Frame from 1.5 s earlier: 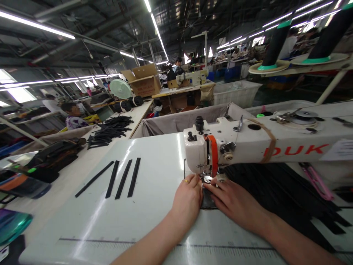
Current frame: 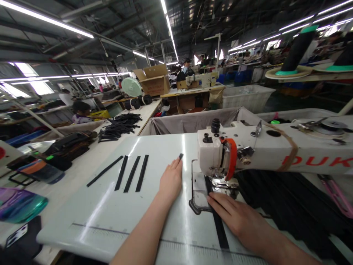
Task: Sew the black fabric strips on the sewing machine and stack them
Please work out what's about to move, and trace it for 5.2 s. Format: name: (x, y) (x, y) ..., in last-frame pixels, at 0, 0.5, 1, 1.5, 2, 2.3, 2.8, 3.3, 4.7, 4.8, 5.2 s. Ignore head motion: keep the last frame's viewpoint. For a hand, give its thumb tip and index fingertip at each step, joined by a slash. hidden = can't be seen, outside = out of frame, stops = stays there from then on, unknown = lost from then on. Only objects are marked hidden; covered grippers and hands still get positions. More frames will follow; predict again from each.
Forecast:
black fabric strip: (180, 158) (161, 174) stops
black fabric strip: (217, 215) (215, 210) (216, 211) (214, 207) (212, 195) (211, 186) (211, 182) (211, 182) (218, 222) stops
left hand: (177, 170)/(183, 162) (210, 189)/(215, 189) (211, 187)/(214, 188) (210, 187)/(213, 189) (209, 188)/(213, 191) (210, 189)/(214, 191) (209, 188)/(214, 191) (209, 189)/(215, 191) (210, 199)/(214, 190) (209, 198)/(214, 190) (209, 197)/(213, 187)
right hand: (231, 212)/(208, 200) (227, 206)/(209, 193) (226, 204)/(209, 193) (224, 203)/(209, 193) (226, 207)/(215, 208) (222, 198)/(212, 193) (222, 196)/(210, 188) (221, 195)/(210, 187) (221, 204)/(210, 197) stops

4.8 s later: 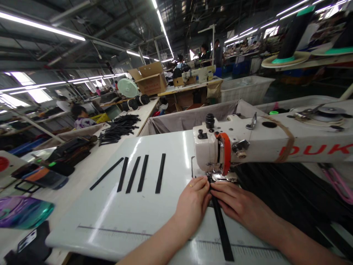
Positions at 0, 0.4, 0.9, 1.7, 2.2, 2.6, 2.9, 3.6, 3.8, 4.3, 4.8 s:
black fabric strip: (161, 174) (161, 174) (161, 174) (161, 174) (161, 174) (161, 174) (161, 174) (161, 174) (161, 174) (161, 174) (156, 169)
black fabric strip: (219, 216) (221, 216) (215, 199) (210, 181) (210, 179) (210, 179) (210, 179) (192, 175) (187, 174) (174, 172) (165, 163)
black fabric strip: hidden hidden hidden hidden hidden hidden hidden (243, 184) (246, 184) (215, 210) (216, 214)
left hand: (210, 194)/(214, 186) (209, 193)/(213, 183) (211, 191)/(215, 183) (209, 190)/(214, 190) (210, 187)/(214, 191) (210, 187)/(214, 192) (210, 186)/(214, 191) (204, 173)/(207, 173) (202, 174)/(203, 172) (220, 194)/(213, 187) (174, 174)/(179, 165)
right hand: (221, 199)/(210, 193) (220, 199)/(209, 191) (224, 205)/(214, 206) (221, 195)/(210, 189) (220, 194)/(210, 189) (220, 194)/(210, 189) (220, 196)/(213, 191) (245, 173)/(235, 174) (249, 170)/(239, 168) (225, 234)/(207, 226) (227, 212)/(210, 204)

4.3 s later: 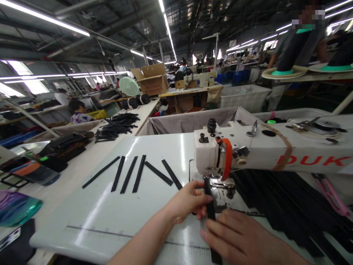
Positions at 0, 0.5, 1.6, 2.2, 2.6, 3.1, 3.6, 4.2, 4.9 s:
black fabric strip: (158, 173) (153, 170) (149, 177) stops
black fabric strip: (172, 174) (162, 165) (154, 177) stops
black fabric strip: (211, 216) (212, 219) (215, 222) (214, 223) (214, 224) (213, 213) (210, 198) (207, 184) (207, 182)
left hand: (217, 200)/(209, 191) (171, 176)/(176, 167) (207, 192)/(209, 195) (206, 191)/(210, 195) (207, 192)/(210, 196) (207, 187)/(210, 193) (205, 188)/(210, 193) (208, 192)/(210, 192) (208, 189)/(209, 191)
right hand: (221, 241)/(203, 232) (223, 218)/(206, 209) (224, 213)/(208, 202) (223, 213)/(207, 202) (224, 210)/(207, 201) (224, 206)/(206, 197) (221, 211)/(210, 211) (219, 200)/(208, 192) (217, 198)/(206, 190)

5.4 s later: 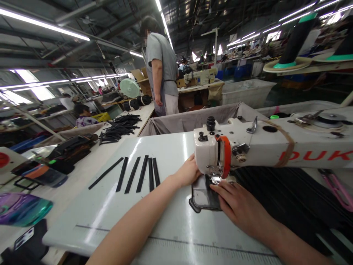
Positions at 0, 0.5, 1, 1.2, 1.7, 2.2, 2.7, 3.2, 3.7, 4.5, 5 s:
black fabric strip: (208, 180) (205, 209) (214, 211) (215, 211) (214, 209) (211, 192) (210, 182) (209, 180) (209, 180) (201, 169) (197, 163)
black fabric strip: hidden hidden hidden hidden hidden hidden hidden hidden hidden (239, 192) (244, 185)
left hand: (202, 170)/(207, 170) (203, 190)/(203, 185) (211, 193)/(213, 190) (212, 192)/(213, 190) (211, 191)/(213, 190) (209, 188)/(213, 189) (209, 188)/(214, 189) (209, 189)/(212, 186) (209, 189)/(213, 187) (203, 178)/(206, 179) (197, 175)/(199, 174)
right hand: (221, 196)/(209, 188) (216, 215)/(206, 200) (221, 244)/(210, 204) (221, 246)/(209, 204) (222, 238)/(210, 203) (221, 218)/(215, 209) (217, 200)/(211, 187) (217, 199)/(211, 185) (218, 199)/(211, 186) (233, 187)/(227, 184) (240, 183)/(236, 178)

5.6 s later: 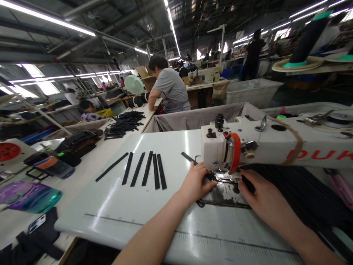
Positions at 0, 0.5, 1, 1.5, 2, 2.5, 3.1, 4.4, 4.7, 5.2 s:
black fabric strip: (194, 162) (178, 163) (170, 165) stops
black fabric strip: (248, 184) (249, 188) (216, 212) (223, 212) (217, 205) (218, 206) (218, 201) (214, 177) stops
left hand: (214, 182)/(215, 176) (187, 179)/(184, 181) (216, 185)/(215, 181) (210, 184)/(213, 185) (212, 183)/(216, 185) (213, 183)/(217, 184) (213, 182)/(217, 187) (213, 183)/(217, 185) stops
right hand: (241, 179)/(234, 173) (237, 182)/(233, 177) (234, 239)/(210, 222) (230, 202)/(213, 190) (231, 204)/(213, 192) (231, 204)/(213, 192) (228, 198)/(212, 188) (225, 192)/(216, 183) stops

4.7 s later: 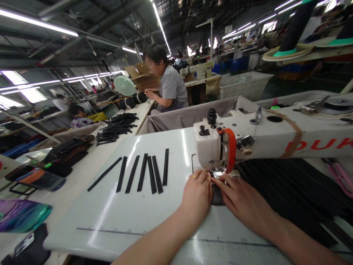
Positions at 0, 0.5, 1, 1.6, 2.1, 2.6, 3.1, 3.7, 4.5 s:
black fabric strip: (212, 174) (212, 174) (210, 175) (207, 214) (220, 216) (221, 217) (219, 209) (213, 186) (211, 176)
left hand: (211, 182)/(214, 180) (212, 179)/(213, 183) (202, 166)/(206, 164) (203, 187)/(206, 179) (213, 190)/(216, 187) (212, 189)/(217, 186) (210, 184)/(216, 183) (211, 186)/(215, 183) (211, 186)/(215, 188)
right hand: (224, 190)/(213, 180) (223, 191)/(213, 181) (223, 190)/(213, 180) (220, 199)/(210, 189) (223, 200)/(212, 190) (222, 199)/(211, 190) (224, 195)/(210, 187) (223, 201)/(217, 203) (222, 195)/(212, 185)

